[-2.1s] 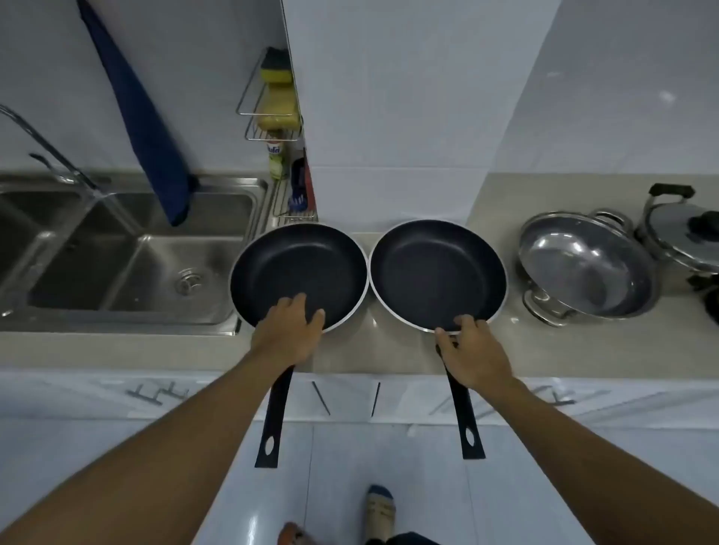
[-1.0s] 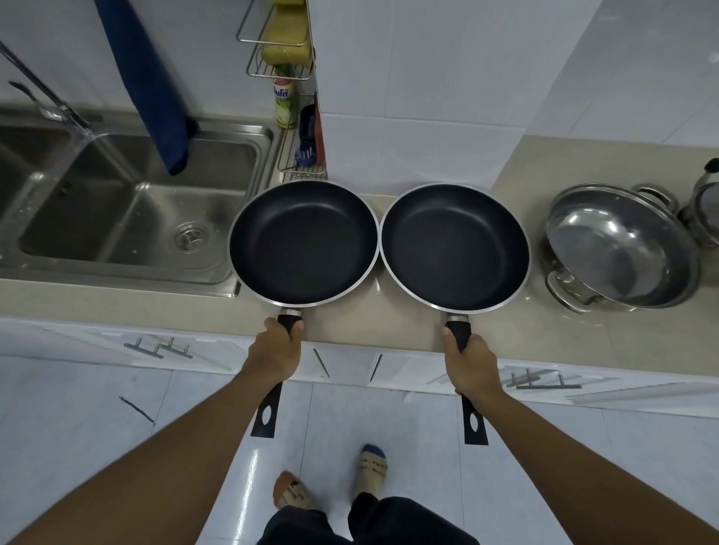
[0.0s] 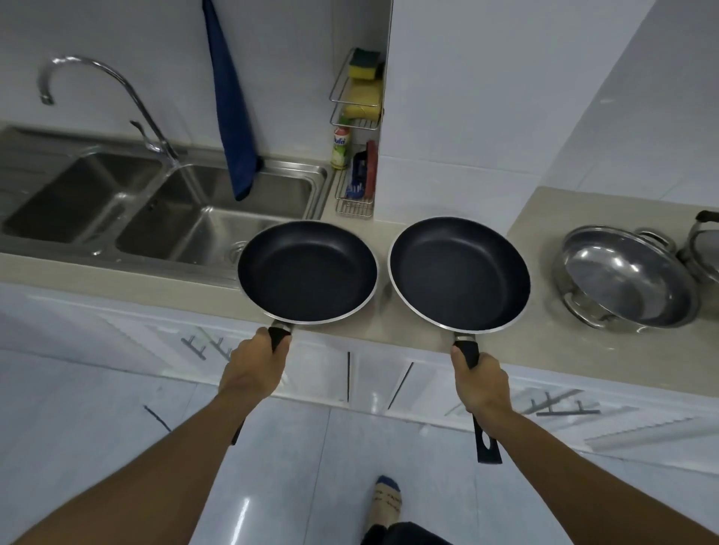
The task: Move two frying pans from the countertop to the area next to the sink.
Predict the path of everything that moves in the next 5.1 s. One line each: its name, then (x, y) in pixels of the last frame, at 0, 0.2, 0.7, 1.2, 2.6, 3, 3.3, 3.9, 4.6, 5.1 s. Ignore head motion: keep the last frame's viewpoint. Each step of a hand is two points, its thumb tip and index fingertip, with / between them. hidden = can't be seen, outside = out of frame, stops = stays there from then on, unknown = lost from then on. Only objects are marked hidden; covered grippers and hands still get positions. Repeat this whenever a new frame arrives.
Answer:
black frying pan: (308, 272) (257, 277) (38, 285) outside outside outside outside outside outside outside
black frying pan: (460, 274) (418, 265) (252, 236) (90, 188) outside outside outside outside outside outside
left hand: (284, 334)/(269, 349) (229, 349)/(214, 366) (26, 381)/(16, 413) outside outside outside outside outside outside outside
right hand: (455, 347)/(463, 368) (417, 344)/(427, 367) (261, 323)/(279, 349) (119, 261)/(147, 282) outside outside outside outside outside outside

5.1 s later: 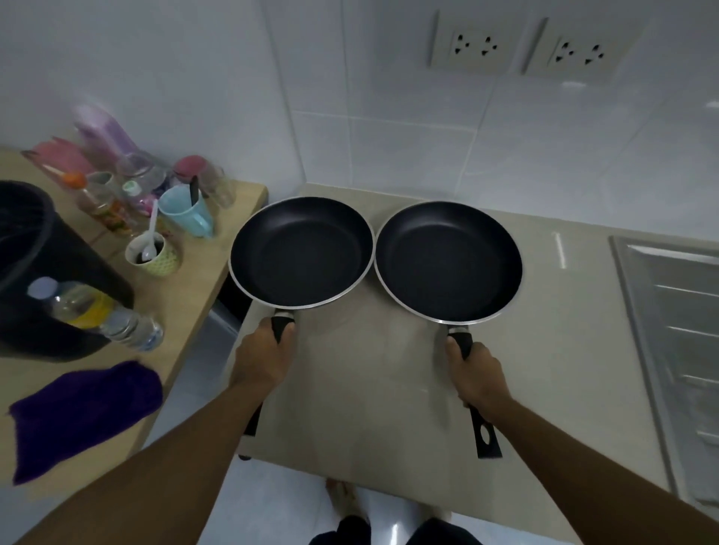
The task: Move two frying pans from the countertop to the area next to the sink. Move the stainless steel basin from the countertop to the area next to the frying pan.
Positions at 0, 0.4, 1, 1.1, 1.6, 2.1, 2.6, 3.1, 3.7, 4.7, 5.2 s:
black frying pan: (301, 252) (302, 231) (301, 222) (301, 222) (301, 222) (307, 215) (307, 215) hidden hidden hidden hidden
black frying pan: (448, 262) (435, 249) (429, 240) (429, 240) (429, 241) (430, 237) (430, 237) hidden hidden hidden hidden
left hand: (289, 321)/(278, 330) (280, 296)/(266, 293) (278, 285)/(261, 281) (278, 285)/(261, 283) (275, 284)/(259, 285) (408, 256)/(399, 237) outside outside outside unknown
right hand: (448, 337)/(457, 362) (421, 320)/(432, 344) (411, 311)/(423, 333) (410, 311)/(422, 333) (411, 306)/(427, 330) (481, 277)/(505, 279) outside unknown

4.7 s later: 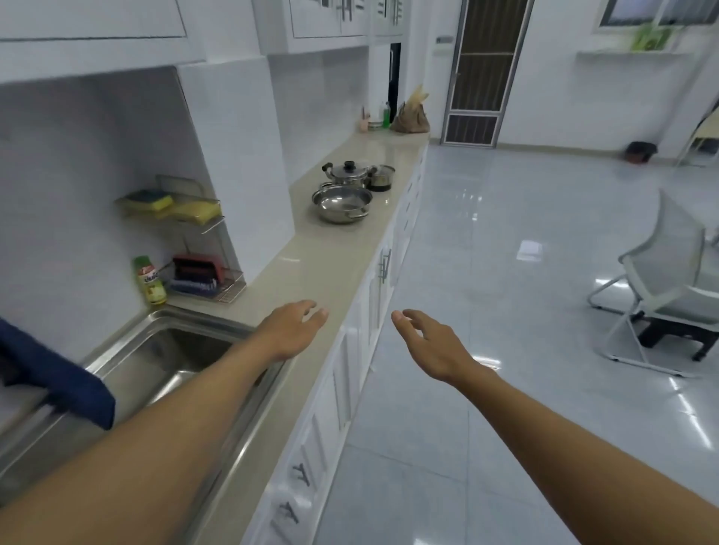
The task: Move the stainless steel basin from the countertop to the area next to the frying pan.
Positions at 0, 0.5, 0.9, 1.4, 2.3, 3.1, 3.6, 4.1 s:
stainless steel basin with two handles: (342, 203) (342, 203) (342, 203) (342, 203) (342, 203) (340, 212) (342, 216) (345, 223)
left hand: (325, 310)/(314, 305) (354, 226)/(346, 229) (363, 201)/(356, 206) (369, 184)/(365, 194) (344, 196)/(334, 199) (332, 213)/(319, 208) (336, 218)/(326, 220) (334, 223)/(329, 231)
right hand: (397, 312)/(403, 311) (407, 228)/(412, 237) (407, 199)/(411, 209) (411, 176)/(411, 187) (367, 179)/(367, 185) (354, 194)/(347, 192) (339, 195)/(332, 190) (343, 198)/(340, 198)

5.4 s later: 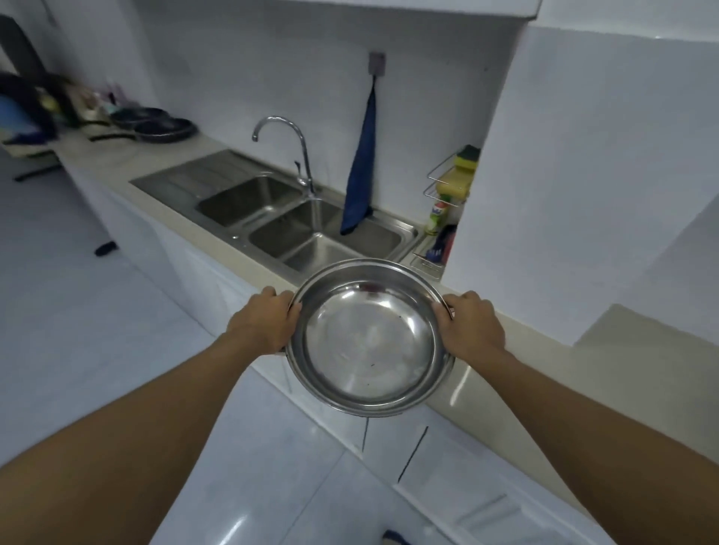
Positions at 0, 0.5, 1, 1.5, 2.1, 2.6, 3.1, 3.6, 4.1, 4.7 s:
stainless steel basin with two handles: (368, 336) (247, 289) (181, 259) (107, 230) (93, 192) (99, 174) (122, 166) (148, 163) (164, 167) (165, 164)
left hand: (301, 302)/(290, 311) (169, 266)/(165, 279) (97, 238)/(96, 257) (21, 203)/(20, 220) (22, 163)/(20, 176) (42, 145)/(39, 157) (76, 133)/(75, 143) (115, 132)/(115, 137) (138, 135)/(139, 141) (144, 134)/(152, 128)
right hand: (438, 300)/(441, 313) (296, 241)/(302, 253) (218, 210)/(224, 221) (144, 184)/(156, 198) (120, 154)/(130, 168) (124, 142)/(129, 153) (139, 138)/(144, 149) (162, 138)/(167, 149) (174, 144)/(180, 153) (161, 142)/(181, 144)

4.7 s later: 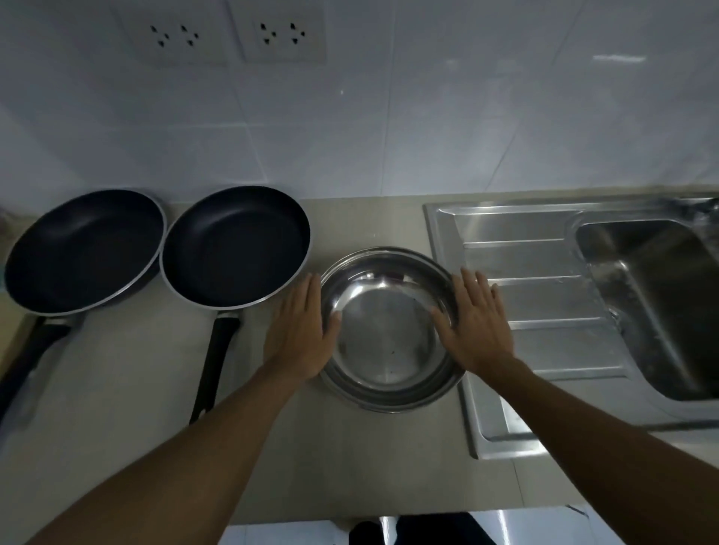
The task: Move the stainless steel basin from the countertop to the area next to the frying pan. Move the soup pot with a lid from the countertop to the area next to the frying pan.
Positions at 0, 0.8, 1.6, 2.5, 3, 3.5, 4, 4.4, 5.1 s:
stainless steel basin with two handles: (388, 329) (383, 258) (377, 237) (376, 228) (376, 228) (376, 228) hidden hidden hidden
left hand: (337, 311)/(313, 275) (344, 240)/(324, 215) (343, 216)/(322, 192) (405, 217)/(393, 215) (610, 312)/(564, 294) outside outside outside outside
right hand: (433, 306)/(455, 275) (431, 232)/(446, 208) (422, 210)/(439, 187) (485, 220)/(490, 209) outside/(715, 347) outside outside outside outside

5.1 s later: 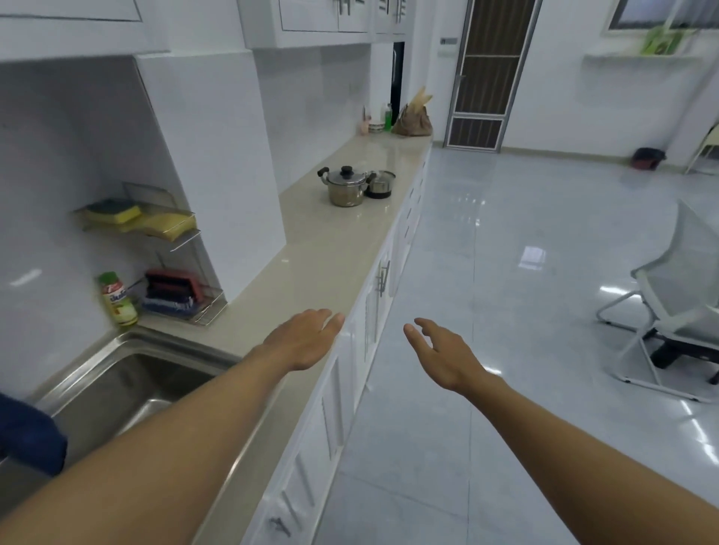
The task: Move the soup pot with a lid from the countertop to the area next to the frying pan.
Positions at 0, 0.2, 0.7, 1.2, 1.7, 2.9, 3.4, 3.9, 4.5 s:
left hand: (339, 314)/(332, 330) (359, 271)/(351, 283) (367, 216)/(359, 224) (369, 180)/(362, 192) (369, 162)/(363, 174) (332, 173)/(323, 169) (328, 178)/(313, 177) (323, 180)/(311, 177) (325, 180)/(320, 190)
right hand: (408, 327)/(417, 319) (420, 282)/(425, 281) (421, 223)/(424, 229) (413, 186)/(417, 195) (408, 167)/(408, 175) (367, 174)/(370, 177) (365, 175)/(362, 176) (355, 175)/(351, 174) (348, 176)/(348, 178)

